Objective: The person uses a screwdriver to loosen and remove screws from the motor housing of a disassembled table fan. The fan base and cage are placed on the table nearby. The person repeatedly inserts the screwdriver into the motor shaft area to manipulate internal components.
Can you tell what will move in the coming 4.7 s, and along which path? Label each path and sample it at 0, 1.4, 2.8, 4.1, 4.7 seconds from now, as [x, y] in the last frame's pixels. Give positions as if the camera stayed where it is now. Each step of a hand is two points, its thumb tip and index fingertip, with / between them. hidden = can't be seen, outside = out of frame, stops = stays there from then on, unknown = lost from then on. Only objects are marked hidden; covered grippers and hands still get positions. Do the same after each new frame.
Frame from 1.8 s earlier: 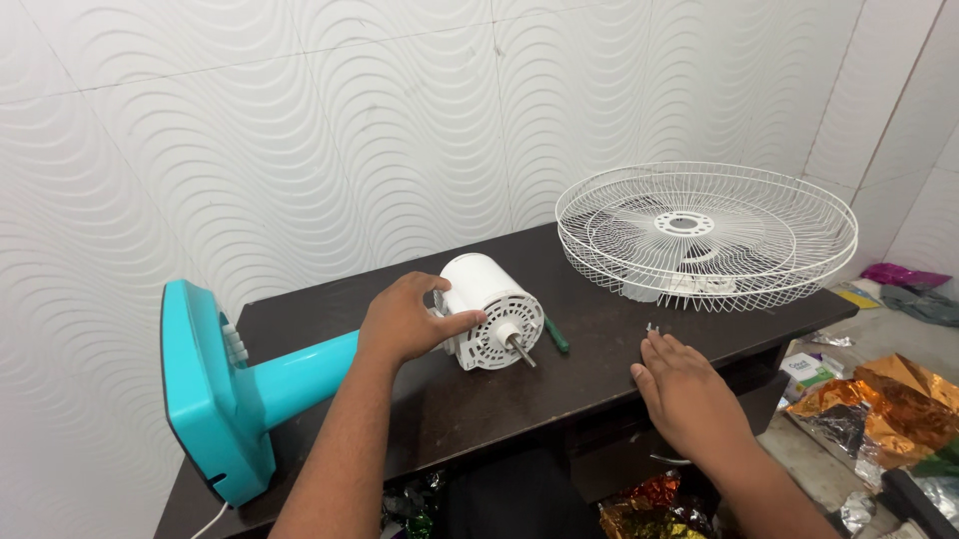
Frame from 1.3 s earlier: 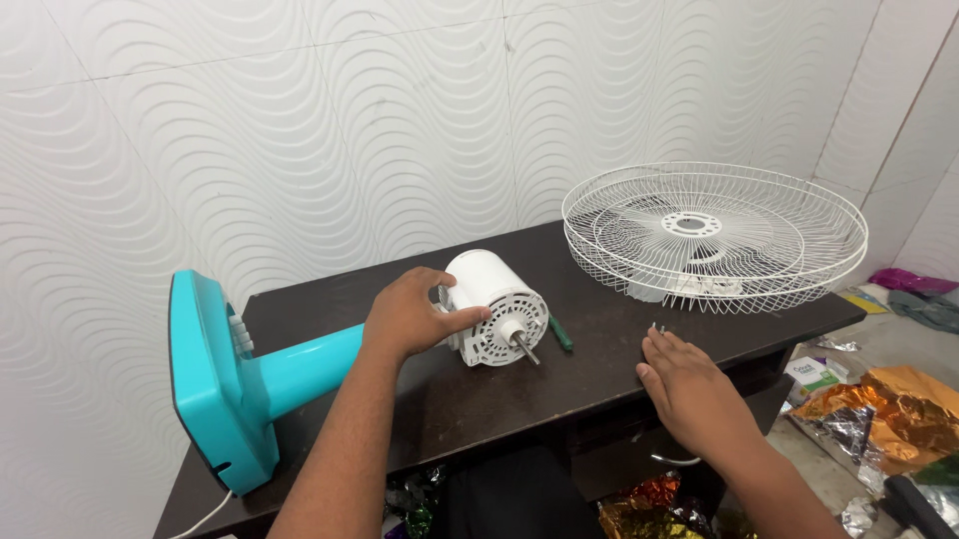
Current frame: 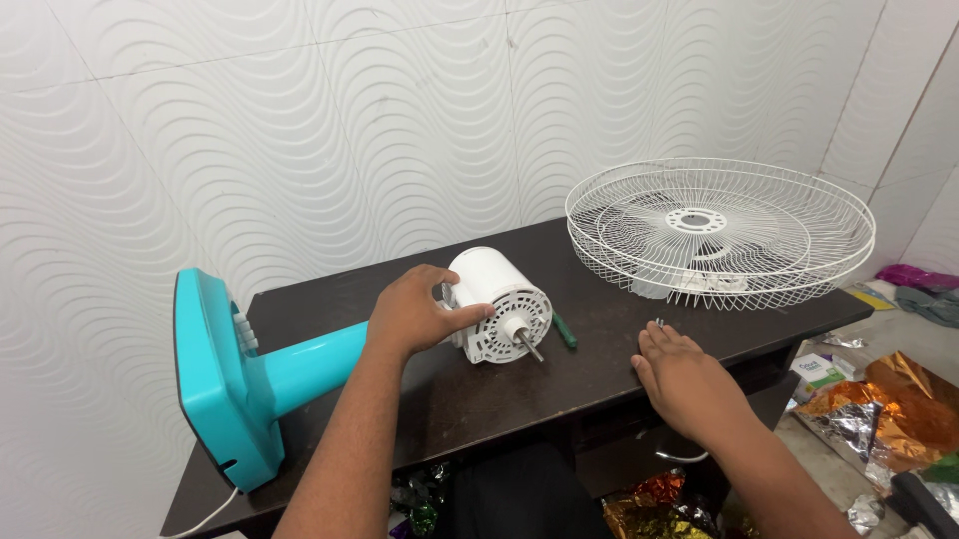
green-handled screwdriver: [562, 328] [564, 330] [568, 349] [564, 338] [572, 342]
right hand: [638, 362]/[646, 335] [560, 339]/[574, 314] [573, 336]/[553, 355] [557, 329]/[551, 336] [553, 334]/[553, 329]

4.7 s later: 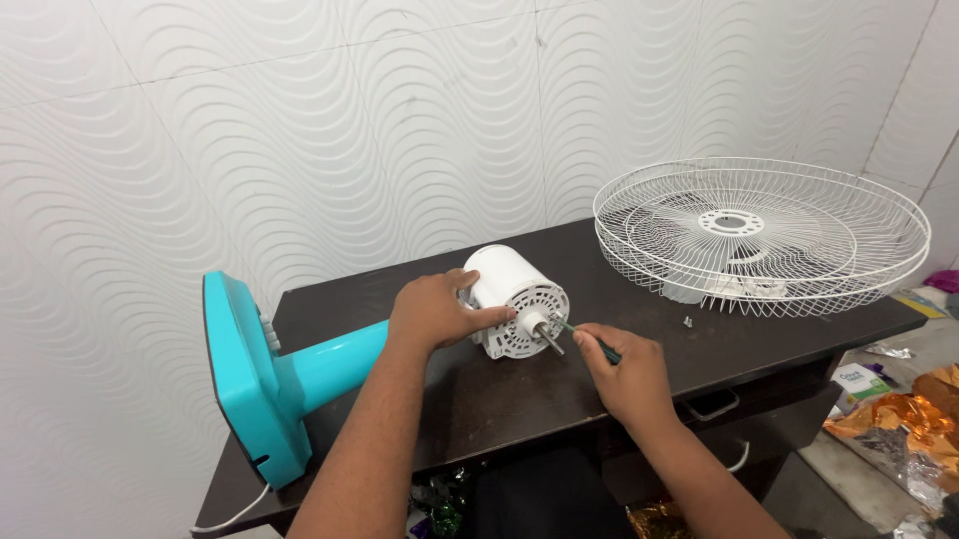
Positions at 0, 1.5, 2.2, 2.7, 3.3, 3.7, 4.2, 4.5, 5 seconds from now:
right hand: [578, 334]/[578, 329] [584, 334]/[583, 338] [593, 326]/[580, 332] [595, 325]/[581, 333] [581, 333]/[577, 328] [579, 332]/[578, 330] [579, 332]/[582, 331] [573, 337]/[578, 334] [580, 311]/[580, 318]

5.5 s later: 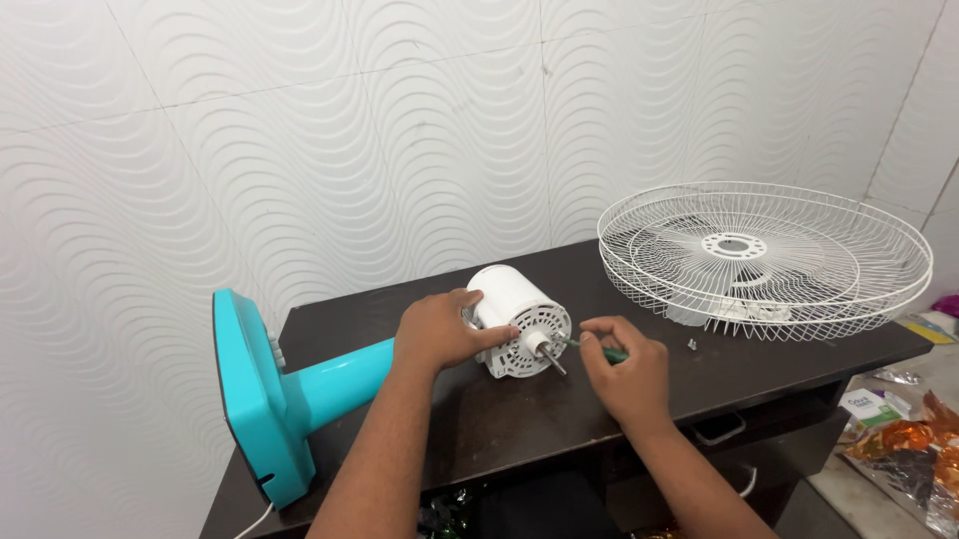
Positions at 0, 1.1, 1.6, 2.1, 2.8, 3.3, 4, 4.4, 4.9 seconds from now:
right hand: [588, 334]/[587, 327] [567, 346]/[579, 344] [571, 352]/[574, 348] [572, 341]/[576, 338] [582, 342]/[584, 341] [575, 340]/[581, 342] [569, 352]/[575, 359] [568, 355]/[569, 349] [576, 358]/[572, 346]

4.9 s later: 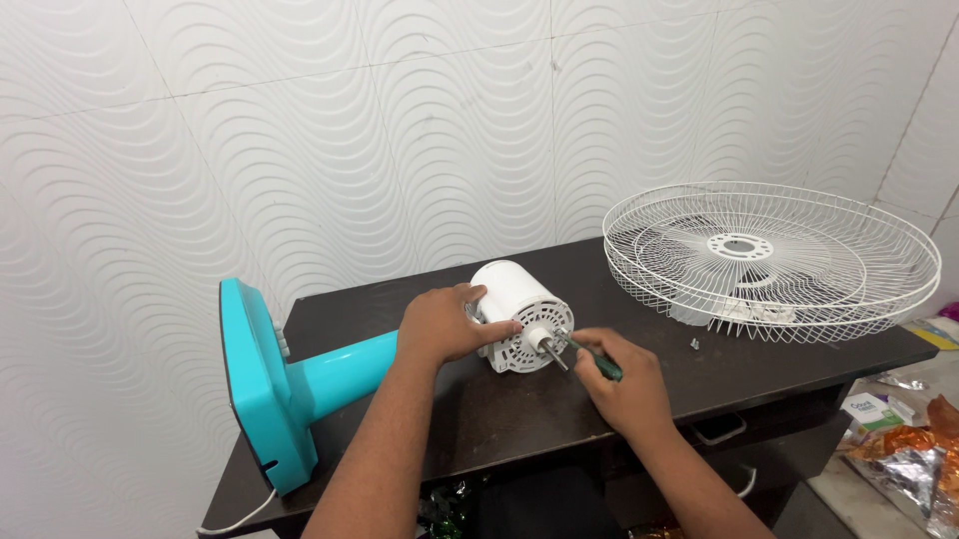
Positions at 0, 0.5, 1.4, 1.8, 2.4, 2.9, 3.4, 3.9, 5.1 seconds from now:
right hand: [582, 354]/[577, 342] [582, 347]/[584, 348] [579, 346]/[587, 358] [578, 353]/[582, 348] [581, 351]/[586, 354] [588, 340]/[588, 359] [580, 345]/[579, 342] stops

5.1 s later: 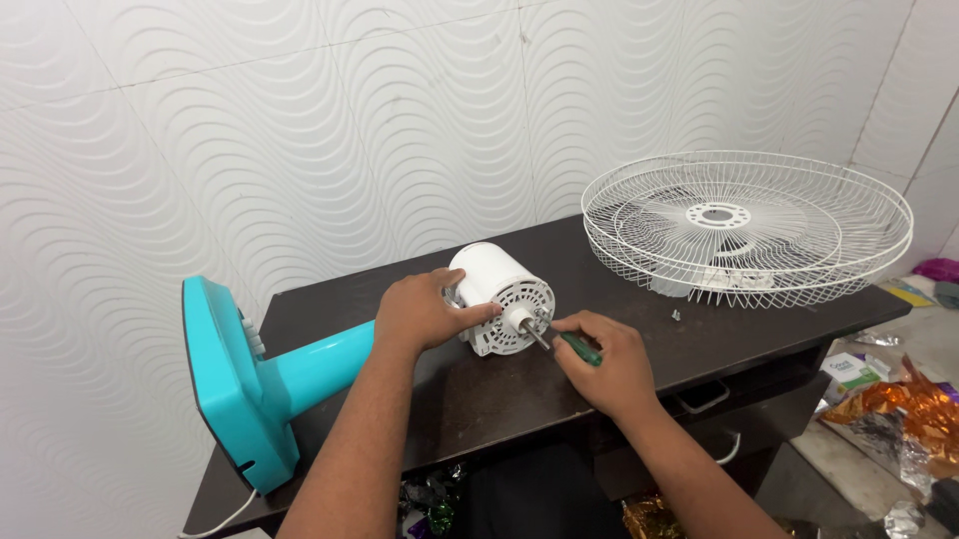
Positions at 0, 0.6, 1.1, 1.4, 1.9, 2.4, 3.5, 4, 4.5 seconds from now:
right hand: [558, 339]/[556, 328] [560, 333]/[558, 324] [559, 338]/[560, 329] [559, 324]/[560, 323] [556, 319]/[557, 311] [555, 316]/[558, 325] [551, 329]/[548, 320] [557, 321]/[563, 321] [555, 313]/[553, 309]

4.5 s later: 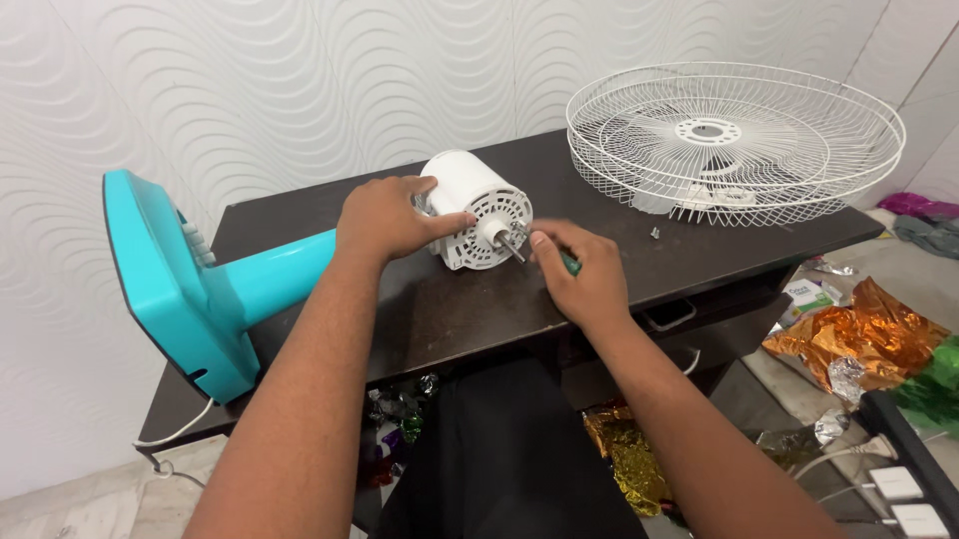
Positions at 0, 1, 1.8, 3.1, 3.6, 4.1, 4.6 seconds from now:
right hand: [536, 237]/[534, 233] [536, 249]/[536, 248] [536, 249]/[536, 254] [534, 250]/[530, 244] [535, 258]/[535, 249] [536, 256]/[538, 250] [539, 249]/[547, 257]

